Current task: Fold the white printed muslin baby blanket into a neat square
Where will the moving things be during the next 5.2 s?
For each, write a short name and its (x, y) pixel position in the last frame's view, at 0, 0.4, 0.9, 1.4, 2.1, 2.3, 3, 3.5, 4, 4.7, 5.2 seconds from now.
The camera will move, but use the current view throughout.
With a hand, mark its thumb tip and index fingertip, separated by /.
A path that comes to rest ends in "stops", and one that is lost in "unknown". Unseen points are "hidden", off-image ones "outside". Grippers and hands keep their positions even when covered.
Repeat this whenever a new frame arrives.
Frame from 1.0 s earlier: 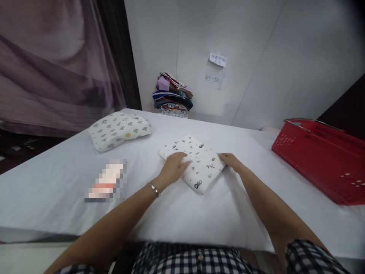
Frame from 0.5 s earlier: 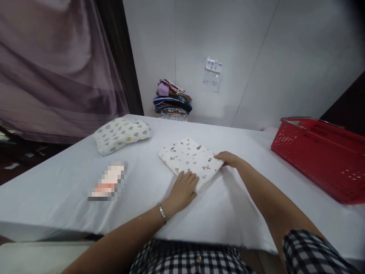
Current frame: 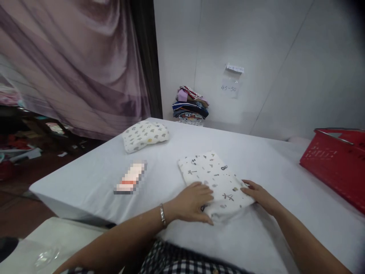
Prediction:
white printed muslin baby blanket: (214, 185) (217, 185) (211, 189) (212, 190) (211, 191) (211, 191) (211, 192) (212, 190) (216, 188) (211, 184) (212, 182)
left hand: (213, 224)/(216, 201) (201, 169)/(197, 158) (191, 159)/(191, 157) (189, 160)/(189, 159) (187, 157)/(187, 159) (187, 158)/(187, 159) (193, 161)/(195, 156) (194, 162)/(196, 158) (194, 162)/(195, 158) (190, 213)/(208, 204) (201, 219)/(217, 208)
right hand: (242, 187)/(241, 182) (242, 188)/(240, 182) (213, 163)/(209, 157) (210, 155)/(208, 155) (208, 152)/(208, 153) (206, 153)/(204, 148) (198, 160)/(200, 153) (204, 157)/(207, 151) (236, 181)/(238, 174) (249, 189)/(247, 187) (248, 184)/(245, 183)

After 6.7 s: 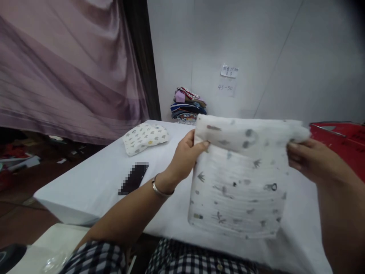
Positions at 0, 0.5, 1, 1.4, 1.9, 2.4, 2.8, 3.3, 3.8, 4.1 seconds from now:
white printed muslin baby blanket: (242, 175) (209, 174) (207, 167) (206, 166) (206, 164) stops
left hand: (207, 144)/(206, 135) (192, 153)/(188, 152) (191, 153)/(187, 148) (212, 159)/(211, 160) (225, 167)/(220, 167) (224, 167)/(222, 169) stops
right hand: (281, 148)/(284, 149) (217, 150)/(220, 151) (221, 151)/(222, 150) (228, 168)/(226, 167) (229, 169)/(227, 167) (229, 169)/(225, 168) (229, 169)/(226, 170) (229, 170)/(226, 169) (230, 169)/(230, 172) (230, 170)/(230, 171)

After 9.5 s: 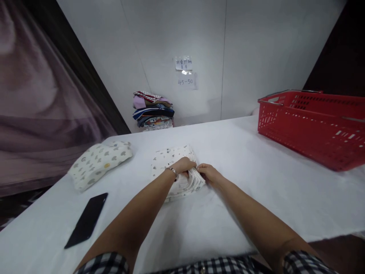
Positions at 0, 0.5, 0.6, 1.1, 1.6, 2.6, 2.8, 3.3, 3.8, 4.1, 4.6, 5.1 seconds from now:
white printed muslin baby blanket: (177, 171) (178, 174) (178, 173) (174, 173) (171, 175) (169, 176) (170, 176) (171, 176) (172, 175) (172, 176) (169, 177) (166, 179)
right hand: (195, 168)/(197, 170) (198, 171)/(201, 159) (198, 170)/(201, 160) (189, 165)/(194, 152) (185, 168)/(189, 155) (183, 169)/(197, 155) (185, 161)/(198, 150) (182, 154)/(194, 142) (183, 153)/(193, 143) (182, 155)/(193, 144) (183, 169)/(193, 153) (175, 174)/(176, 159)

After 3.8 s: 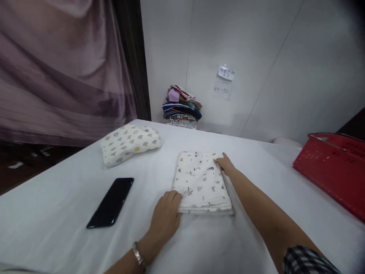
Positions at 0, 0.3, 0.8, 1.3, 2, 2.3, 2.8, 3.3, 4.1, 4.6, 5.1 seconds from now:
left hand: (173, 213)/(182, 201) (173, 212)/(182, 201) (172, 212)/(182, 199) (173, 212)/(182, 199) (197, 166)/(190, 157) (197, 166)/(191, 157) (196, 166)/(191, 157) (189, 175)/(182, 165) (179, 211)/(180, 194) (174, 207)/(174, 191) (169, 205)/(173, 191)
right hand: (215, 161)/(224, 153) (215, 163)/(225, 155) (216, 179)/(227, 165) (211, 183)/(213, 167) (196, 195)/(198, 180) (199, 177)/(200, 164) (204, 165)/(208, 157) (219, 197)/(222, 179) (214, 218)/(210, 198) (217, 220)/(210, 201) (218, 219)/(210, 206)

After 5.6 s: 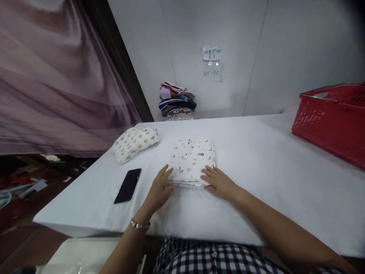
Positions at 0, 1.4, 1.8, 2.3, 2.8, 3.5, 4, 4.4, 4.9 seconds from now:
white printed muslin baby blanket: (192, 161) (192, 162) (189, 166) (180, 182) (179, 182) (212, 149) (216, 152) (216, 159) (214, 160)
left hand: (172, 184)/(173, 169) (198, 182)/(209, 171) (192, 184)/(204, 177) (152, 206)/(164, 191) (147, 188)/(149, 185) (184, 143)/(180, 142) (194, 157)/(188, 153) (187, 162)/(187, 163) (191, 169)/(190, 168)
right hand: (207, 187)/(200, 179) (218, 166)/(218, 160) (218, 167)/(217, 161) (209, 159)/(209, 155) (196, 157)/(202, 159) (233, 147)/(235, 148) (238, 153)/(243, 149) (240, 159)/(240, 151) (194, 166)/(194, 166)

